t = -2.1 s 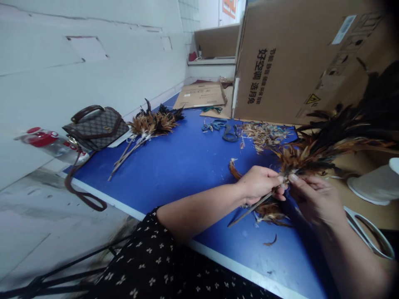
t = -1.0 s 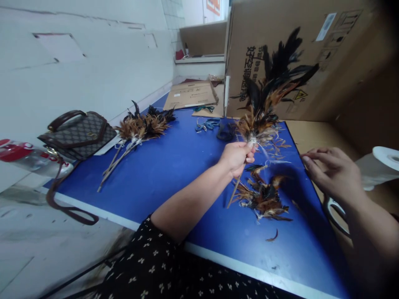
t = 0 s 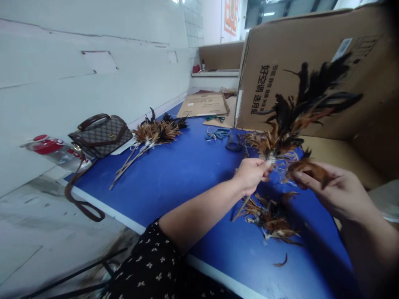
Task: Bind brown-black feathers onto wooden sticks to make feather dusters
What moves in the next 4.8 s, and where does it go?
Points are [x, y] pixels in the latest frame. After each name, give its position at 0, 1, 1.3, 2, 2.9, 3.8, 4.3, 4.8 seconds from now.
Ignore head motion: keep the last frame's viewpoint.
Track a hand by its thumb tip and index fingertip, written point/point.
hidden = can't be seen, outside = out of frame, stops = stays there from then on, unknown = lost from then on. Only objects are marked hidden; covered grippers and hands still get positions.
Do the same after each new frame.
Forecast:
brown-black feather duster on a wooden stick: [282, 135] [299, 143] [270, 122] [263, 121] [294, 153] [288, 149] [275, 131] [293, 151]
small brown feather tuft: [309, 172] [280, 161] hidden hidden hidden hidden hidden hidden
left hand: [279, 159]/[271, 170] [286, 169]/[273, 178] [262, 153]/[261, 155] [256, 152]/[257, 151] [279, 175]/[272, 180] [278, 168]/[269, 175] [266, 155]/[259, 160] [278, 173]/[269, 177]
right hand: [291, 176]/[289, 174] [283, 167]/[284, 172] unknown

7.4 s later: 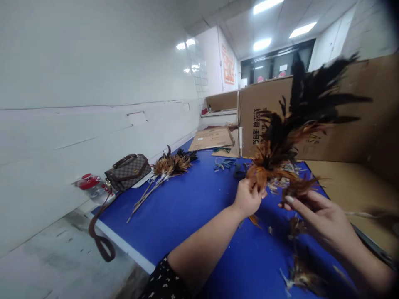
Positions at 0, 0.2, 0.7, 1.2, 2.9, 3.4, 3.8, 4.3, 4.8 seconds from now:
brown-black feather duster on a wooden stick: hidden [283, 158] [297, 167] [299, 168] [267, 152] [241, 148] [242, 148] [238, 144] [247, 147]

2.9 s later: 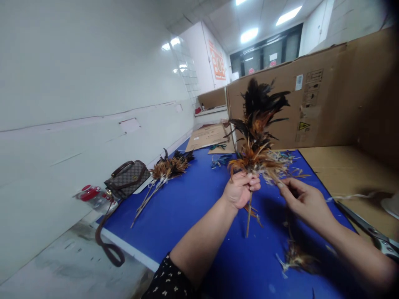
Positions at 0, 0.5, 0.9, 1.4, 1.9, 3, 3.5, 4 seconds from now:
brown-black feather duster on a wooden stick: [254, 145] [231, 144] [232, 144] [228, 140] [236, 142] [282, 161] [284, 159] [315, 173]
left hand: [258, 176]/[251, 179] [238, 169]/[231, 170] [239, 169]/[231, 170] [234, 166]/[228, 167] [242, 166]/[235, 169] [280, 190]/[274, 192] [277, 189]/[269, 193] [279, 204]/[278, 208]

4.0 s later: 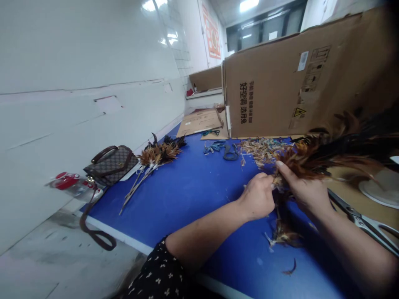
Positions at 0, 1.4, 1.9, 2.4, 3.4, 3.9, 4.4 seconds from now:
brown-black feather duster on a wooden stick: [312, 158] [303, 161] [259, 136] [265, 132] [266, 137] [272, 151] [292, 173]
curved orange-brown feather tuft: [242, 196] [242, 196] [242, 196] [242, 196] [249, 194] [266, 173] [268, 177]
white binding string: hidden hidden [333, 182] [315, 171] [315, 171] [315, 171] hidden
left hand: [272, 189]/[271, 193] [290, 188]/[278, 200] [258, 159]/[253, 171] [232, 162]/[235, 158] [230, 164]/[233, 160] [237, 172]/[241, 168] [253, 182]/[255, 180]

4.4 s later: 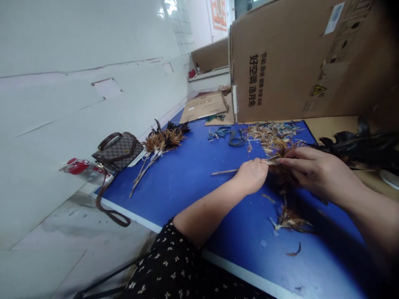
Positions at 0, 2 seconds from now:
brown-black feather duster on a wooden stick: [305, 159] [318, 171]
left hand: [260, 168]/[263, 167] [268, 176]/[269, 180]
right hand: [288, 165]/[277, 163] [278, 172]/[281, 178]

